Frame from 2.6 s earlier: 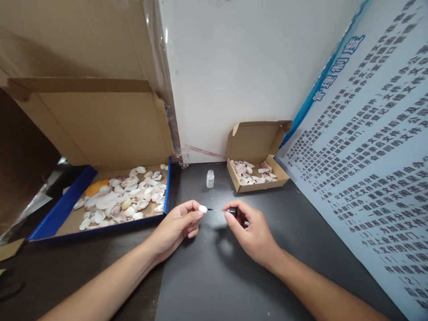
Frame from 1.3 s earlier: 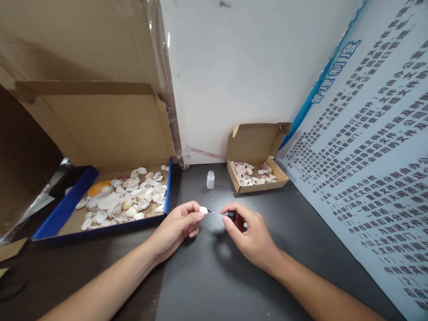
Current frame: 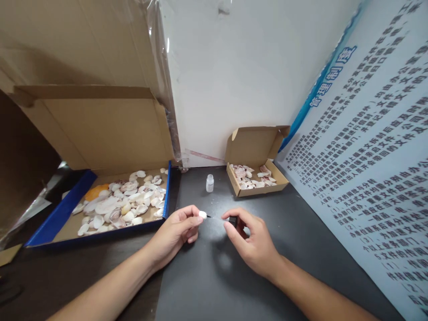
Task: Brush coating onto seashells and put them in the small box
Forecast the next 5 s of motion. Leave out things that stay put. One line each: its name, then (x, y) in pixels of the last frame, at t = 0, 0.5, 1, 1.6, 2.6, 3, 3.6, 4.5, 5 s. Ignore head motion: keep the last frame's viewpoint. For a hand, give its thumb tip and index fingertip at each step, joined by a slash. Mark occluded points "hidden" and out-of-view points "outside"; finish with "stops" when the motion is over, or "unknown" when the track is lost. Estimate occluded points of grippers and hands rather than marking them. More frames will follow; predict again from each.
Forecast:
small white seashell: (203, 215) (199, 216) (152, 191) hidden hidden hidden hidden hidden hidden
small white seashell: hidden hidden hidden hidden (179, 207) (197, 218) (200, 221) (202, 225) (203, 226)
left hand: (206, 218)/(199, 221) (204, 218)/(201, 222) (155, 191)/(154, 193) (158, 207)/(161, 212) (184, 204)/(182, 207) (203, 218)/(199, 215) (206, 221)/(198, 221) (209, 229)/(202, 230) (208, 231)/(201, 233)

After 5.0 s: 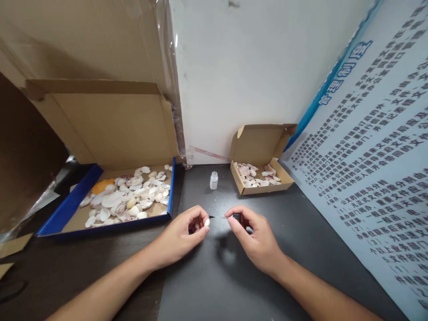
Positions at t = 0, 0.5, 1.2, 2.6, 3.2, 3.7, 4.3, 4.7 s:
left hand: (212, 227)/(205, 229) (214, 225)/(207, 228) (214, 224)/(206, 224) (213, 223)/(206, 225) (211, 218)/(204, 223) (208, 215)/(206, 225) (210, 214)/(206, 221) (210, 214)/(205, 220)

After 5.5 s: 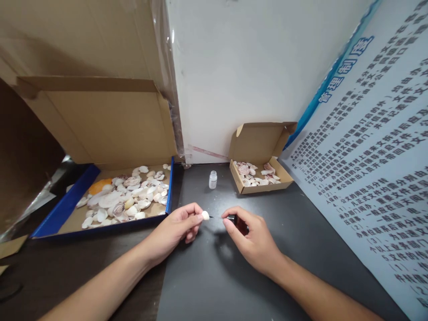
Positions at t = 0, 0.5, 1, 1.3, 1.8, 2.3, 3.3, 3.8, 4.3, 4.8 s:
small white seashell: (205, 215) (205, 215) (206, 212) (206, 213) (206, 214) (206, 214) (205, 214) (205, 213) (209, 206) (208, 209)
left hand: (208, 214)/(200, 222) (208, 213)/(201, 222) (207, 213)/(200, 220) (207, 212)/(200, 220) (207, 214)/(199, 221) (207, 214)/(200, 220) (207, 213)/(200, 219) (206, 212)/(202, 219) (210, 207)/(206, 212) (208, 210)/(205, 215)
right hand: (226, 221)/(222, 223) (227, 221)/(223, 222) (226, 223)/(223, 223) (227, 220)/(223, 223) (232, 214)/(227, 219) (229, 217)/(226, 222) (227, 221)/(224, 223) (227, 220)/(224, 223) (229, 220)/(223, 220) (225, 228)/(217, 225)

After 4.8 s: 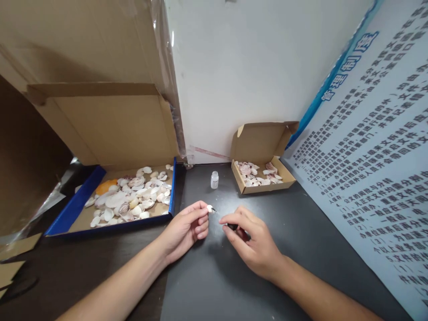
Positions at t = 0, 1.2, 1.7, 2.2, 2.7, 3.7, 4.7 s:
right hand: (227, 227)/(218, 224) (228, 229)/(214, 223) (224, 234)/(214, 230) (227, 230)/(218, 228) (228, 231)/(218, 231) stops

